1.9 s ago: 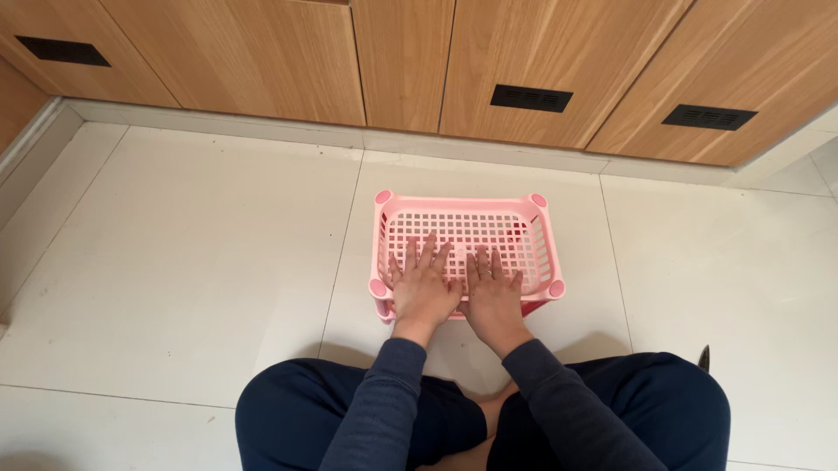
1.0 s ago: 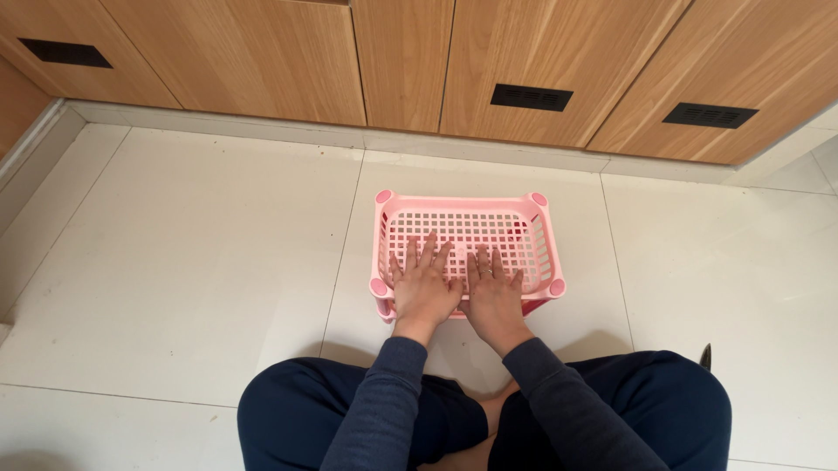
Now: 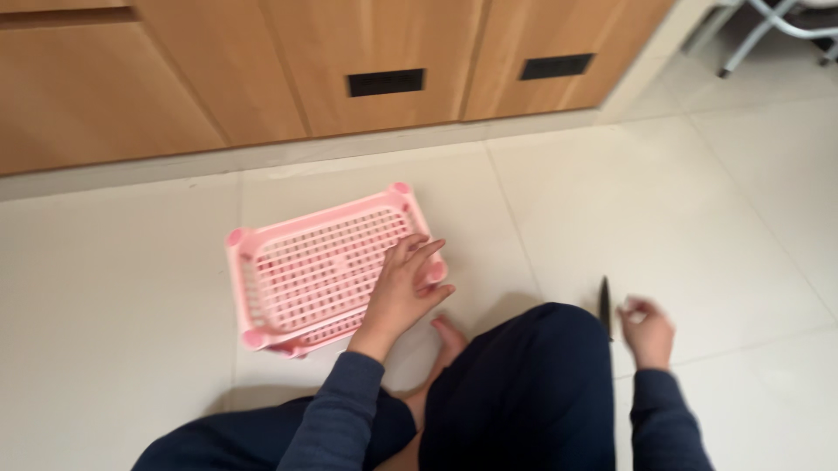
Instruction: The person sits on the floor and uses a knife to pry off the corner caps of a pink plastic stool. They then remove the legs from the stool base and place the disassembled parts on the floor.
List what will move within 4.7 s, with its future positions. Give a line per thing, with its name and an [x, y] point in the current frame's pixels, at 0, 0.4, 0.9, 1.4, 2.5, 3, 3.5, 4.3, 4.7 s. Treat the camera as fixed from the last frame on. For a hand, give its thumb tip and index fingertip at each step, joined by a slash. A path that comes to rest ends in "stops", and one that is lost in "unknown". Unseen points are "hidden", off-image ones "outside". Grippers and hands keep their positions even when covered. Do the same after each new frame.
pink plastic lattice stool: [335, 268] [348, 265] [310, 277] [286, 298] [270, 297] [244, 291] [235, 292] [230, 295] [228, 298]
black kitchen knife: [605, 309] [612, 317] [619, 255] [470, 309] [454, 313] [411, 350] [380, 369] [402, 353] [425, 332]
pink corner cap: [437, 272] [437, 272] [437, 272] [437, 272] [437, 272] [437, 272] [335, 300] [328, 297] [396, 344]
left hand: [451, 292]/[442, 244] [461, 283]/[456, 253] [425, 284]/[405, 250] [401, 296]/[383, 269] [377, 312]/[366, 291] [347, 314]/[340, 291] [340, 314]/[332, 294] [333, 304]/[326, 291] [382, 349]/[384, 344]
right hand: [615, 300]/[629, 294] [597, 336]/[616, 338] [633, 280]/[625, 278] [495, 307]/[495, 321] [474, 306]/[478, 320] [435, 350]/[433, 361] [396, 368]/[391, 382] [418, 354]/[411, 364] [439, 332]/[425, 332]

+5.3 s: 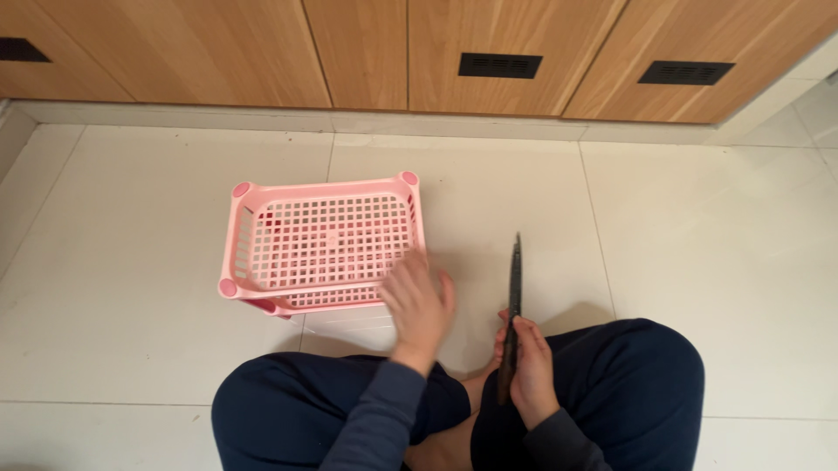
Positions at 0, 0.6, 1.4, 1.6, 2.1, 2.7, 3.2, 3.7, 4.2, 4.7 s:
pink plastic lattice stool: [325, 243] [336, 229] [330, 229] [329, 231] [310, 223] [305, 225] [303, 224] [303, 224] [302, 220] [317, 265]
black kitchen knife: [513, 315] [506, 305] [505, 286] [502, 276] [449, 330] [438, 332] [495, 301] [513, 295] [510, 296] [498, 300]
pink corner cap: [409, 178] [409, 178] [409, 178] [409, 178] [409, 178] [375, 269] [379, 257] [413, 298] [438, 328] [438, 328]
left hand: [439, 272]/[411, 252] [353, 320]/[364, 291] [416, 281]/[405, 261] [412, 283]/[404, 265] [381, 288]/[373, 269] [377, 276]/[372, 263] [380, 271]/[380, 257] [448, 313]/[437, 305] [368, 261]/[361, 245] [298, 323]/[307, 288]
right hand: [519, 319]/[502, 314] [521, 312]/[510, 321] [513, 283]/[518, 298] [513, 274]/[520, 288] [456, 331]/[454, 343] [448, 333]/[445, 345] [503, 300]/[496, 306] [518, 294]/[510, 301] [517, 297]/[509, 304] [506, 302]/[504, 315]

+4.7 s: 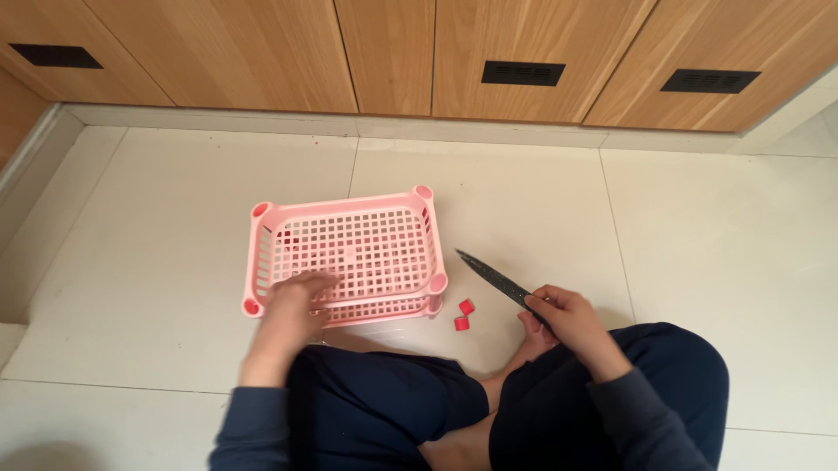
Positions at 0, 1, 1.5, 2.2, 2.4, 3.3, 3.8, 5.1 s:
pink plastic lattice stool: [346, 258] [356, 258] [327, 255] [330, 252] [332, 252] [330, 257] [337, 253] [343, 250]
black kitchen knife: [520, 296] [544, 282] [494, 303] [518, 281] [516, 283] [496, 300] [509, 288] [482, 306]
left hand: [327, 312]/[336, 279] [460, 282]/[449, 261] [427, 264]/[418, 244] [423, 271]/[417, 255] [423, 271]/[417, 256] [428, 260]/[423, 251] [431, 272]/[424, 257] [459, 280]/[469, 281]
right hand: [528, 298]/[526, 310] [556, 279]/[569, 298] [499, 302]/[499, 313] [529, 282]/[532, 296] [525, 282]/[529, 297] [507, 304]/[505, 313] [519, 292]/[514, 300] [500, 345]/[501, 295]

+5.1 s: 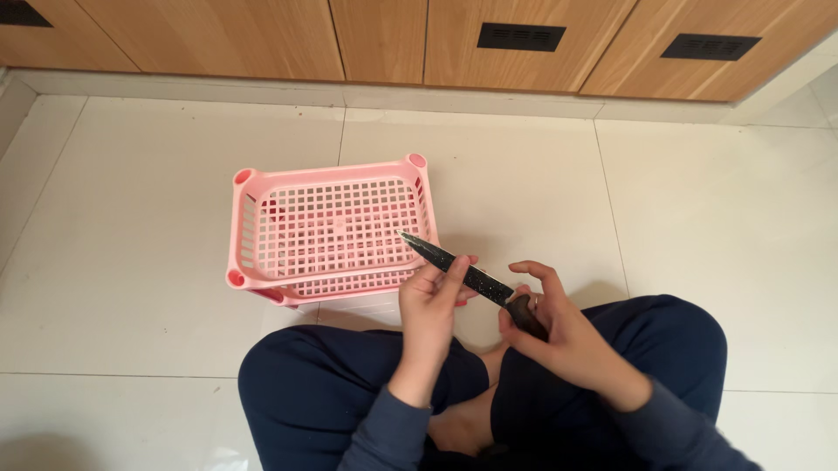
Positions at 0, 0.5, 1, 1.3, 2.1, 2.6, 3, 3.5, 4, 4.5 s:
black kitchen knife: [487, 287] [509, 303] [508, 309] [522, 300] [551, 264] [523, 300] [491, 318] [523, 302] [539, 257] [498, 308]
left hand: [462, 259]/[472, 259] [470, 267]/[479, 278] [479, 273]/[487, 287] [473, 297]/[464, 297] [452, 260]/[440, 236] [445, 262]/[441, 243] [443, 261]/[441, 241] [449, 262]/[440, 240] [445, 259]/[439, 239] [440, 258]/[434, 237]
right hand: [507, 327]/[508, 274] [534, 327]/[523, 333] [518, 330]/[511, 347] [537, 313]/[535, 329] [543, 261]/[563, 280] [529, 304]/[532, 327] [497, 323]/[495, 341] [528, 305]/[531, 325] [539, 257]/[559, 275] [499, 308]/[503, 304]

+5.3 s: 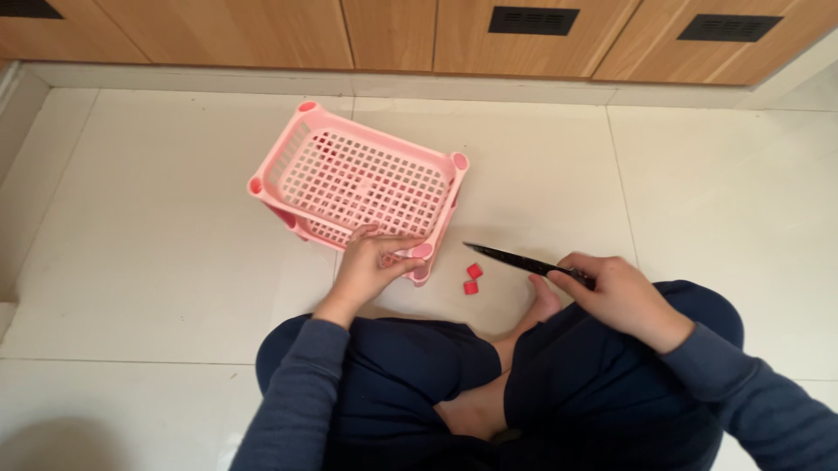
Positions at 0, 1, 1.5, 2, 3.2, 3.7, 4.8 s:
pink plastic lattice stool: [360, 190] [373, 226] [382, 216] [382, 217] [383, 221] [375, 227] [365, 220]
black kitchen knife: [540, 268] [550, 305] [555, 288] [552, 283] [540, 296] [560, 300] [535, 307]
left hand: [423, 263]/[422, 241] [472, 236]/[469, 223] [488, 211]/[481, 198] [488, 211]/[481, 198] [483, 217]/[482, 204] [474, 239]/[472, 215] [449, 235]/[464, 216]
right hand: [554, 281]/[560, 284] [548, 309]/[535, 267] [548, 285]/[536, 248] [547, 279]/[531, 245] [538, 289]/[527, 258] [559, 295]/[552, 263] [533, 303]/[524, 275]

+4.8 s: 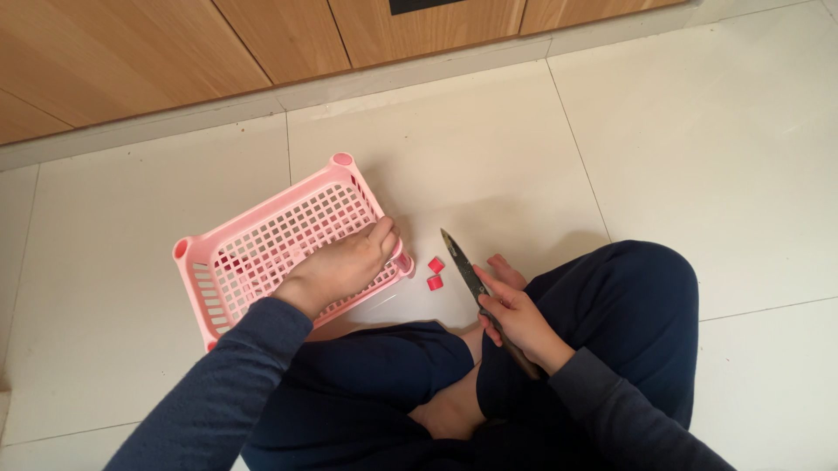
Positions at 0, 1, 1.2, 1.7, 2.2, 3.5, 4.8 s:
pink plastic lattice stool: [291, 251] [321, 234] [325, 235] [324, 234] [319, 238] [294, 240] [288, 240]
black kitchen knife: [484, 301] [464, 263] [460, 259] [455, 257] [497, 248] [500, 260] [438, 242]
left hand: [372, 252]/[386, 228] [417, 225]/[414, 203] [419, 227]/[417, 206] [418, 227]/[417, 208] [425, 218]/[410, 186] [421, 224]/[387, 211] [392, 227]/[373, 201]
right hand: [480, 298]/[470, 269] [457, 259]/[455, 222] [451, 255]/[452, 218] [454, 251]/[449, 219] [491, 231]/[477, 209] [496, 248]/[490, 229] [422, 236]/[411, 202]

